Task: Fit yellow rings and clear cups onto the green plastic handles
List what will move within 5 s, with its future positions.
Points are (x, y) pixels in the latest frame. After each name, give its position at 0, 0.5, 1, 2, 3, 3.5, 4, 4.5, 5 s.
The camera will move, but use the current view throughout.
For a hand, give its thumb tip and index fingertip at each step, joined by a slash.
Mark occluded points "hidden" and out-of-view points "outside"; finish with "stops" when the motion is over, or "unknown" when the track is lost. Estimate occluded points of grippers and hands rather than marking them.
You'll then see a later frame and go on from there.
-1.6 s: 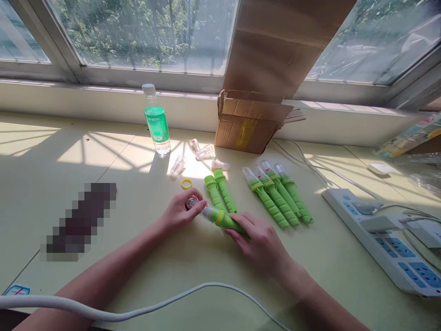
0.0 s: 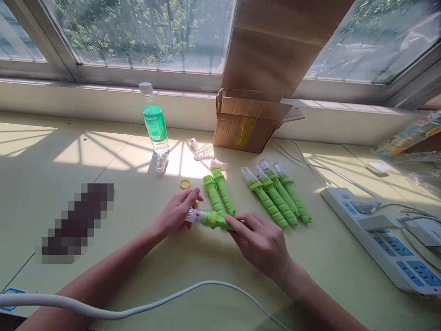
green plastic handle with yellow ring: (223, 222) (224, 236) (224, 235) (225, 240) (223, 226) (223, 239) (233, 217) (252, 201) (256, 203)
clear plastic cup: (192, 216) (196, 224) (197, 223) (201, 228) (196, 219) (198, 228) (205, 194) (234, 178) (238, 178)
left hand: (201, 191)/(203, 203) (205, 206)/(201, 203) (202, 204)/(202, 208) (203, 213)/(204, 206) (198, 191)/(201, 205) (203, 205)/(207, 203) (194, 197)/(193, 182) (196, 204)/(194, 203) (195, 202)/(192, 207)
right hand: (234, 228)/(226, 219) (223, 239)/(217, 238) (226, 242)/(217, 232) (221, 241)/(213, 245) (227, 234)/(220, 222) (221, 244)/(224, 249) (236, 225)/(231, 212) (256, 212)/(248, 194) (248, 210)/(243, 196)

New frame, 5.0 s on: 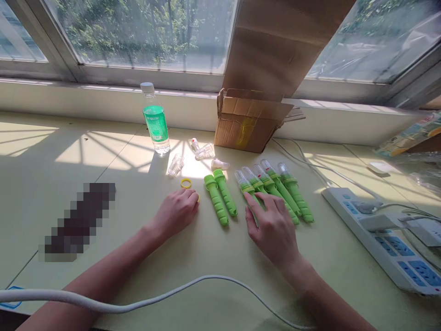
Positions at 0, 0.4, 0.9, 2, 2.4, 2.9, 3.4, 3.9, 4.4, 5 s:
green plastic handle: (225, 192) (228, 194) (236, 209) (226, 215) (226, 215) (227, 215) (226, 215) (227, 216) (229, 218) (230, 220)
yellow plastic ring: (197, 197) (196, 196) (202, 198) (207, 196) (208, 196) (207, 199) (207, 202) (208, 203) (210, 204) (209, 207)
left hand: (196, 202)/(193, 206) (198, 201)/(196, 204) (202, 206)/(208, 195) (207, 200)/(203, 199) (208, 201)/(204, 198) (210, 207)/(204, 203) (211, 216)/(204, 207) (211, 215)/(205, 208) (210, 213)/(206, 210) (210, 218)/(206, 212)
right hand: (249, 210)/(244, 196) (237, 214)/(234, 211) (238, 220)/(238, 202) (233, 226)/(231, 217) (235, 224)/(229, 216) (237, 223)/(229, 215) (239, 224)/(227, 209) (237, 226)/(227, 210) (234, 230)/(224, 214) (236, 230)/(224, 213)

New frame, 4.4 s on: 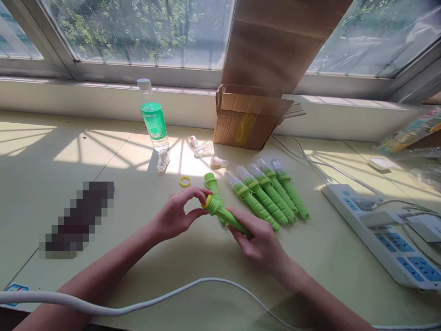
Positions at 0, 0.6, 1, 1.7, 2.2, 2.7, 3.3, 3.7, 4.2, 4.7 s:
green plastic handle: (227, 215) (226, 217) (229, 219) (228, 217) (230, 221) (230, 224) (233, 227) stops
yellow plastic ring: (208, 201) (208, 204) (207, 203) (209, 201) (212, 203) (213, 203) (214, 206) (215, 209) stops
left hand: (208, 211)/(205, 208) (209, 216)/(204, 210) (208, 214)/(204, 211) (208, 215)/(205, 207) (213, 218)/(208, 211) (217, 225)/(208, 213) (214, 221)/(210, 216) (213, 223)/(212, 218) (219, 226)/(215, 216) (214, 221)/(212, 215)
right hand: (233, 228)/(223, 211) (235, 228)/(223, 211) (233, 231)/(222, 215) (230, 232)/(222, 214) (232, 235)/(220, 223) (236, 234)/(226, 220) (237, 231)/(225, 234) (230, 235)/(227, 226) (226, 234)/(226, 227) (231, 228)/(226, 226)

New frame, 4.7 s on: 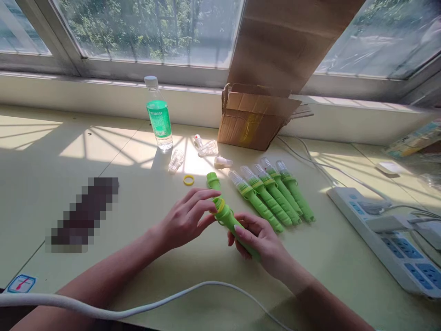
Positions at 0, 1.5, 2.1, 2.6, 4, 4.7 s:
yellow plastic ring: (220, 208) (222, 213) (225, 213) stops
right hand: (235, 227)/(230, 225) (233, 228)/(234, 245) (233, 227)/(228, 224) (231, 235)/(230, 229) (234, 223)/(232, 235) (234, 225)/(235, 225)

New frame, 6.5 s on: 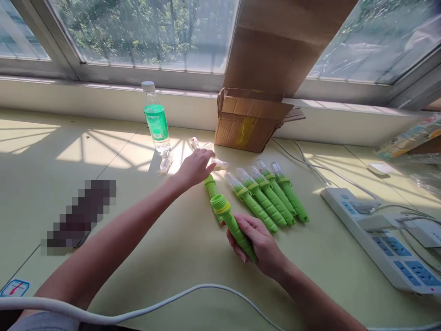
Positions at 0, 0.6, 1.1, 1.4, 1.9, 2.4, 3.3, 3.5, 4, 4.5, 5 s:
white light insert with red button: (219, 164) (218, 154) (212, 180) (207, 188) (210, 190) (218, 190) (215, 191) (209, 196) (205, 201) stops
clear plastic cup: (166, 163) (166, 163) (166, 163) (166, 163) (166, 163) (166, 163) (177, 163) (189, 178) (199, 197) stops
left hand: (215, 165)/(215, 159) (218, 159)/(217, 151) (217, 192)/(213, 165) (216, 191)/(216, 192) (217, 199)/(214, 183) (199, 169)/(198, 174) (173, 156)/(176, 162) (188, 169)/(188, 176) (211, 195)/(206, 193) (208, 206)/(211, 187) (208, 206)/(210, 189)
right hand: (236, 216)/(227, 230) (238, 213)/(230, 229) (235, 214)/(232, 233) (234, 216)/(230, 232) (227, 224)/(223, 223) (236, 220)/(230, 232) (234, 219)/(228, 234) (231, 223)/(226, 234) (229, 226)/(229, 219) (230, 228)/(229, 213) (231, 226)/(228, 225)

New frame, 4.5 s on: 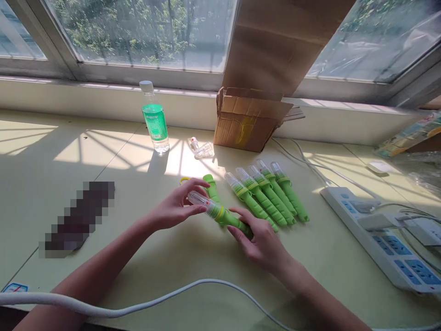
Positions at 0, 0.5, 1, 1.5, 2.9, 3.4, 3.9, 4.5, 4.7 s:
green plastic handle: (232, 222) (231, 222) (223, 223) (223, 222) (225, 226) (225, 241) (221, 225) (221, 228) (223, 231)
yellow plastic ring: (219, 213) (219, 214) (212, 219) (212, 217) (215, 221) (213, 237) (211, 223) (210, 224) (211, 228)
clear plastic cup: (200, 200) (199, 200) (197, 213) (194, 210) (202, 217) (200, 218) (199, 220) (198, 221) (200, 223)
left hand: (208, 207)/(211, 187) (208, 207)/(210, 189) (207, 192)/(201, 201) (203, 187)/(203, 198) (208, 197)/(206, 202) (204, 217)/(209, 215) (210, 194)/(205, 210) (209, 198)/(203, 209) (207, 202)/(204, 206)
right hand: (230, 229)/(229, 214) (231, 226)/(228, 225) (228, 233)/(223, 224) (227, 230)/(223, 221) (228, 232)/(223, 225) (224, 241)/(213, 245) (229, 230)/(222, 220) (224, 236)/(222, 223) (224, 240)/(220, 228)

